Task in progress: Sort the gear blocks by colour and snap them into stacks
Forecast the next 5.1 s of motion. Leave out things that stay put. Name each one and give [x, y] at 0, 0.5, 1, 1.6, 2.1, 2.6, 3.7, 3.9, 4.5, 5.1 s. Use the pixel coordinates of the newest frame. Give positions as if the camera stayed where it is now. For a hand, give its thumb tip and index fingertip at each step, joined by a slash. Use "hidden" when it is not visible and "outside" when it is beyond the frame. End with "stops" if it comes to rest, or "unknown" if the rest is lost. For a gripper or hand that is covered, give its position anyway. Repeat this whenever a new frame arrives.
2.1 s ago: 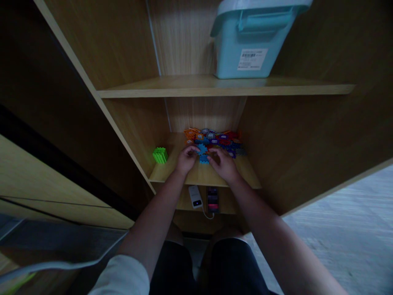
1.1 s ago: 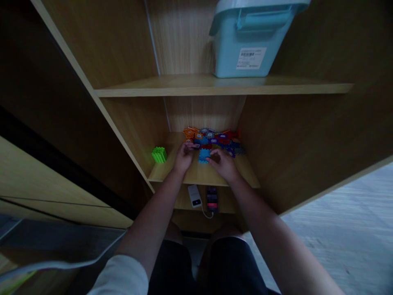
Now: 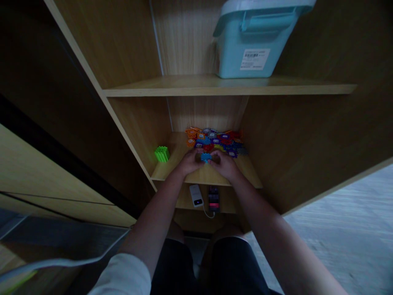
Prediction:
blue gear block: hidden hidden hidden hidden hidden hidden hidden hidden [188, 141] [204, 151]
blue gear block: hidden hidden hidden hidden hidden hidden hidden hidden [184, 137] [202, 147]
left hand: [203, 163]/[205, 152] [202, 160]/[203, 151] [197, 156]/[198, 151] [201, 147]/[204, 147] [212, 145]/[209, 148] [209, 144]/[208, 141] unknown
right hand: [209, 161]/[210, 156] [211, 157]/[212, 156] [217, 154]/[214, 154] [221, 153]/[217, 152] [221, 152]/[217, 151] [220, 152]/[217, 151] [220, 152]/[216, 152] [220, 152]/[216, 152] [219, 153]/[215, 152] [209, 158]/[205, 155]

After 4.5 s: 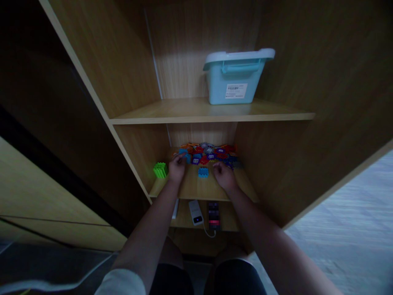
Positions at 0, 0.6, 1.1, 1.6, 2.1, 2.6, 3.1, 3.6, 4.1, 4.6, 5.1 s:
blue gear block: [186, 157] [201, 167] [205, 169] [201, 171] [204, 169] [204, 170] [204, 170] [204, 170] hidden hidden hidden
blue gear block: [182, 153] [199, 163] [201, 165] [199, 167] [192, 163] [194, 163] [194, 163] [193, 163] [193, 162] [198, 168] [199, 171]
left hand: [185, 157]/[186, 154] [194, 166]/[197, 163] [201, 170]/[201, 169] [198, 167]/[198, 169] [189, 160]/[192, 161] [191, 161]/[193, 162] [191, 161]/[193, 162] [191, 161]/[193, 162] [194, 164]/[192, 161] [193, 168]/[196, 169] [195, 171]/[198, 172]
right hand: [216, 168]/[212, 167] [206, 174]/[202, 170] [207, 172]/[207, 165] [203, 176]/[202, 167] [206, 174]/[209, 166] [206, 175]/[208, 167] [206, 175]/[208, 168] [206, 175]/[208, 167] [208, 171]/[209, 165] [204, 175]/[203, 166] [202, 178]/[201, 174]

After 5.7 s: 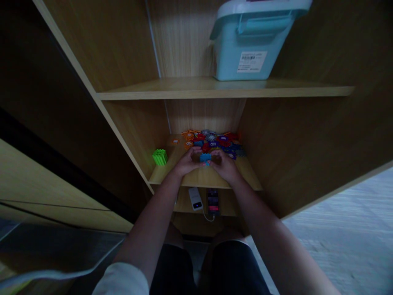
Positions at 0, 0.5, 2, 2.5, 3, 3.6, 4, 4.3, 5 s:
left hand: [206, 165]/[201, 149] [204, 164]/[201, 151] [195, 157]/[196, 154] [197, 164]/[198, 156] [201, 164]/[199, 154] [201, 164]/[199, 154] [200, 165]/[199, 154] [198, 165]/[198, 153] [189, 197]/[194, 189]
right hand: [209, 161]/[211, 154] [208, 161]/[210, 155] [215, 155]/[213, 155] [216, 156]/[213, 155] [216, 156]/[213, 155] [216, 157]/[213, 155] [215, 160]/[212, 154] [209, 166]/[209, 150] [207, 167]/[210, 149]

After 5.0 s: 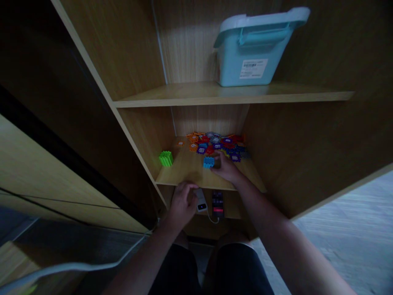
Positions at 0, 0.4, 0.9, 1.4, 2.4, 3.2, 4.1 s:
blue gear block stack: [209, 162] [199, 166] [166, 174] [164, 173] [163, 170] stops
left hand: [194, 197]/[198, 189] [197, 271]/[204, 269] [199, 279]/[207, 275] [203, 283]/[204, 270] [199, 283]/[199, 269] unknown
right hand: [211, 169]/[214, 151] [203, 172]/[205, 155] [170, 180]/[172, 162] [169, 178]/[171, 162] [166, 175]/[171, 162] [173, 170]/[178, 161] [203, 151]/[204, 149]

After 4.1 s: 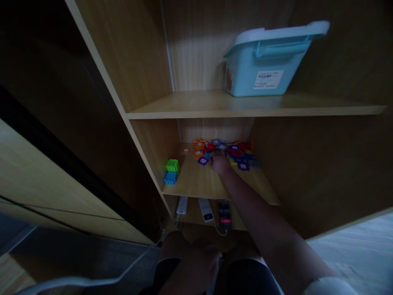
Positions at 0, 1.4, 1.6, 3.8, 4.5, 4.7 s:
blue gear block: [208, 155] [199, 166] [199, 165] hidden hidden hidden
purple gear block: [203, 161] [203, 161] [203, 161] [203, 161] [206, 162] [214, 165]
left hand: [220, 268]/[225, 263] [197, 164]/[200, 164] [198, 173]/[201, 172] [213, 183]/[207, 171] [208, 163]/[200, 160] [213, 168]/[211, 161]
right hand: [211, 159]/[211, 157] [202, 174]/[203, 171] [202, 171]/[202, 168] [208, 168]/[209, 168] [229, 163]/[226, 158] [230, 163]/[227, 159]

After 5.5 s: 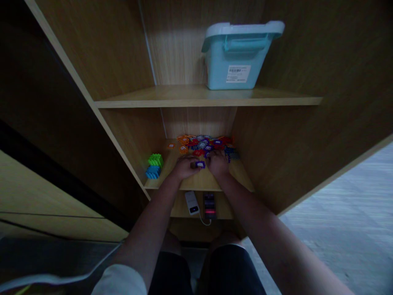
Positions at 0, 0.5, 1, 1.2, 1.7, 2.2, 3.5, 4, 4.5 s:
purple gear block: hidden [207, 152] [196, 156] [196, 158] [199, 158] [199, 161] stops
left hand: [200, 169]/[201, 163] [198, 161]/[196, 157] [194, 156]/[193, 155] [195, 156]/[194, 156] [198, 164]/[196, 154] [199, 166]/[197, 157] [201, 170]/[199, 162] stops
right hand: [208, 158]/[209, 156] [209, 155]/[206, 155] [199, 164]/[199, 157] [199, 164]/[198, 158] [202, 163]/[203, 158] [201, 165]/[203, 159] [210, 164]/[206, 156] [213, 164]/[210, 164] [209, 164]/[212, 159]

